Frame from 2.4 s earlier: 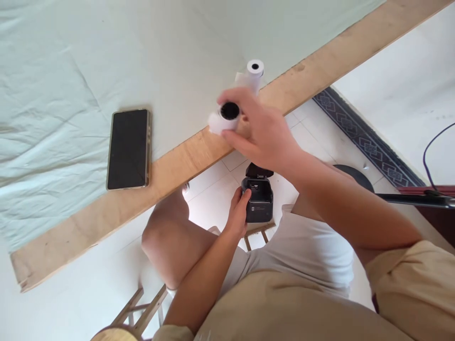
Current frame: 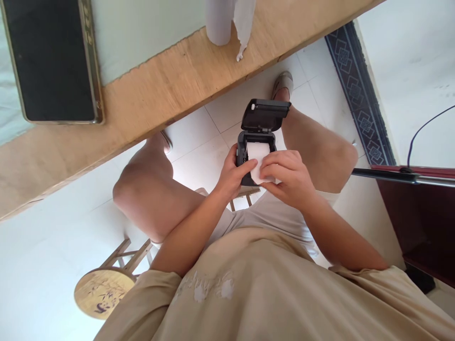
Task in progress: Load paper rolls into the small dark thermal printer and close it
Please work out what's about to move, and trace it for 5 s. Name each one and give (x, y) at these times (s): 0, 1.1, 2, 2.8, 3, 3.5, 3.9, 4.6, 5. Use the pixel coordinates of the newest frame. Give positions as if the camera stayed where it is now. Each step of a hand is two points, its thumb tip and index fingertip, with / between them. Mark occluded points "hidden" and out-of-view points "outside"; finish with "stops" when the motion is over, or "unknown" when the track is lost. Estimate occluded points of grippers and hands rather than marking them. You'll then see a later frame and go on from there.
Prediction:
small dark thermal printer: (255, 155) (259, 163) (252, 159) (250, 165) (252, 166) (251, 161) (251, 160) (253, 160) (256, 162)
paper roll with wide black core: (220, 19) (220, 19) (220, 19) (220, 19) (220, 19) (220, 19) outside (294, 154) (271, 151)
paper roll with narrow core: (258, 157) (259, 181) (260, 167) (345, 89) outside outside stops
left hand: (260, 157)/(249, 147) (247, 146)/(252, 149) (253, 151)/(252, 151) (243, 148)/(240, 157) (245, 148)/(242, 157) (243, 143)/(243, 153) (241, 144)/(243, 153) (243, 143)/(245, 153) (257, 150)/(248, 152)
right hand: (263, 172)/(263, 179) (265, 163)/(268, 137) (266, 155)/(261, 153) (330, 84)/(325, 82) (306, 4)/outside (226, 15)/outside (266, 35)/outside (300, 145)/(294, 139) (274, 158)/(268, 136)

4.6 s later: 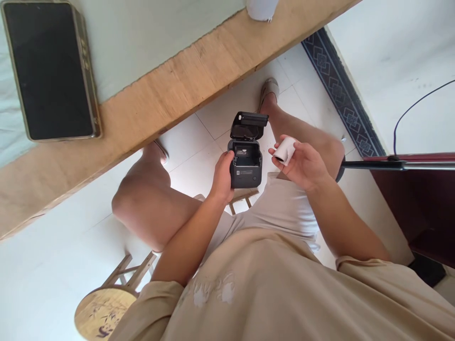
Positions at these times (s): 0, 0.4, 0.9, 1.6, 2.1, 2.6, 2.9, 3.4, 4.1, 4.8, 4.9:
small dark thermal printer: (246, 161) (249, 163) (245, 164) (247, 155) (250, 159) (258, 158) (259, 159) (255, 156) (261, 162) (253, 169) (253, 168)
paper roll with wide black core: (284, 152) (262, 151) (254, 154) (252, 163) (253, 179) (263, 176) (259, 177) (258, 156) (270, 169) (234, 17) outside
left hand: (234, 146)/(238, 155) (247, 151)/(240, 154) (244, 154)/(237, 153) (259, 170)/(239, 149) (250, 157)/(242, 147) (242, 141)/(250, 143) (243, 141)/(252, 145) (248, 143)/(249, 145) (259, 157)/(257, 156) (253, 154)/(248, 157) (252, 154)/(248, 157)
right hand: (287, 142)/(282, 138) (265, 157)/(256, 137) (255, 155)/(251, 152) (279, 136)/(267, 111) (254, 159)/(251, 133) (264, 161)/(268, 134) (263, 169)/(266, 139) (283, 140)/(284, 145) (275, 172)/(273, 159) (217, 56)/outside (181, 51)/outside

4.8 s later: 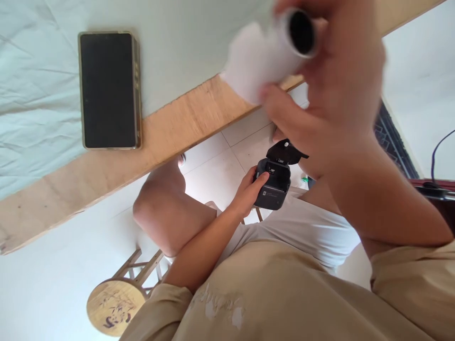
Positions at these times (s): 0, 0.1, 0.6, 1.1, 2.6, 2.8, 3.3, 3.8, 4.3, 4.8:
small dark thermal printer: (273, 183) (273, 182) (272, 178) (271, 175) (271, 178) (270, 178) (272, 171) (272, 177) (266, 165) (273, 152)
paper roll with wide black core: (281, 47) (217, 27) (218, 74) stops
paper roll with narrow core: (294, 39) (294, 39) outside (418, 34) (278, 169) (278, 172) (274, 176) (274, 198) (267, 186) (273, 174)
left hand: (275, 170)/(268, 169) (275, 169)/(267, 169) (272, 165)/(266, 167) (268, 161)/(264, 164) (270, 167)/(264, 164) (270, 168)/(265, 165) (275, 184)/(261, 159) (275, 192)/(262, 160) (270, 166)/(257, 155) (248, 139)/(262, 144)
right hand: (264, 85)/(248, 19) (224, 75)/(206, 15) (276, 23)/outside (359, 81)/(427, 18) (280, 176)/(270, 163) (279, 171)/(272, 164) (310, 179)/(301, 175) (283, 178)/(280, 151) (266, 171)/(260, 144) (279, 152)/(273, 127)

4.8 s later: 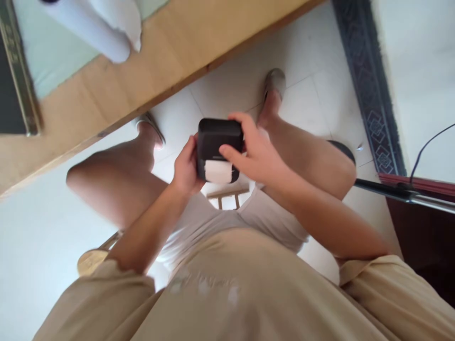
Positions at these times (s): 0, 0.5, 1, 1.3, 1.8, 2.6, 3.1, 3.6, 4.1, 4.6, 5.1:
small dark thermal printer: (220, 149) (203, 157) (212, 175) (204, 187) (211, 172) (192, 158) (199, 158) (211, 153) (211, 148) (223, 147) (215, 147)
paper roll with wide black core: (91, 28) (91, 28) (91, 28) (91, 28) (91, 28) (91, 28) outside (220, 133) (213, 137) (226, 154) (215, 170)
paper roll with narrow core: (218, 171) (196, 180) (218, 177) (222, 180) (281, 131) outside stops
left hand: (193, 132)/(209, 139) (186, 120)/(201, 139) (205, 153)/(213, 158) (194, 168)/(204, 168) (204, 145)/(210, 156) (179, 123)/(202, 142) (187, 125)/(204, 143) (198, 130)/(207, 139) (197, 125)/(206, 134) (215, 167)/(220, 139) (199, 134)/(213, 132)
right hand: (217, 151)/(221, 119) (207, 168)/(205, 122) (239, 160)/(246, 172) (219, 181)/(220, 173) (259, 143)/(260, 122) (80, 44)/outside unknown

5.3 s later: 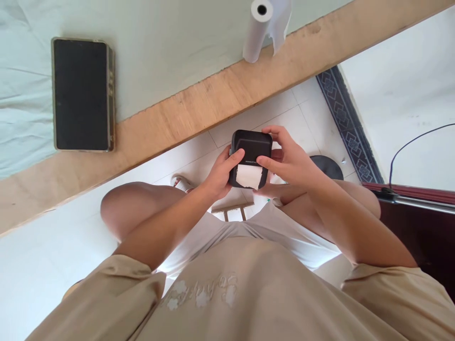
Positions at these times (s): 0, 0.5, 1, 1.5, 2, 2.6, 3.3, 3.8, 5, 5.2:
small dark thermal printer: (250, 158) (249, 160) (257, 160) (259, 164) (258, 174) (258, 181) (258, 183) hidden (254, 161) (256, 162)
paper roll with wide black core: (249, 176) (247, 177) (260, 163) (261, 170) (272, 134) (169, 50) stops
paper roll with narrow core: (257, 30) (257, 30) (257, 30) (257, 30) (257, 30) (257, 30) (281, 28) (278, 154) (273, 144) (262, 152)
left hand: (248, 143)/(247, 147) (233, 139)/(243, 151) (257, 140)/(255, 152) (262, 144)/(257, 157) (258, 150)/(258, 163) (258, 157)/(260, 170) (256, 160)/(258, 172) unknown
right hand: (256, 159)/(258, 135) (262, 170)/(253, 145) (273, 151)/(268, 150) (271, 167)/(263, 155) (254, 153)/(266, 136) outside (266, 49)/(278, 7) (277, 157)/(284, 142) (273, 154)/(273, 132) (268, 153)/(263, 156)

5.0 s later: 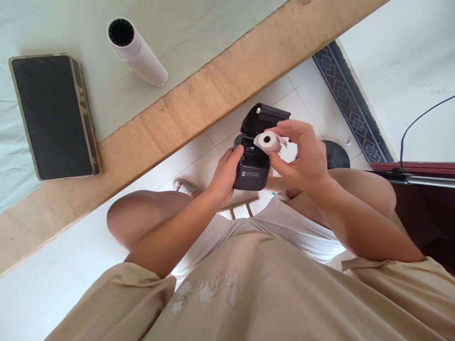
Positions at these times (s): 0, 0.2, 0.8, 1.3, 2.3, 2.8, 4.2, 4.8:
paper roll with narrow core: (270, 142) (260, 151) (253, 166) (258, 172) (248, 185) (251, 185) (278, 152) (262, 17)
left hand: (245, 139)/(247, 153) (249, 144)/(248, 157) (257, 171)/(244, 156) (263, 182)/(248, 156) (232, 143)/(240, 157) (239, 145)/(244, 158) (246, 146)/(244, 160) (242, 149)/(249, 160)
right hand: (272, 153)/(270, 130) (267, 152)/(262, 155) (279, 158)/(278, 158) unknown

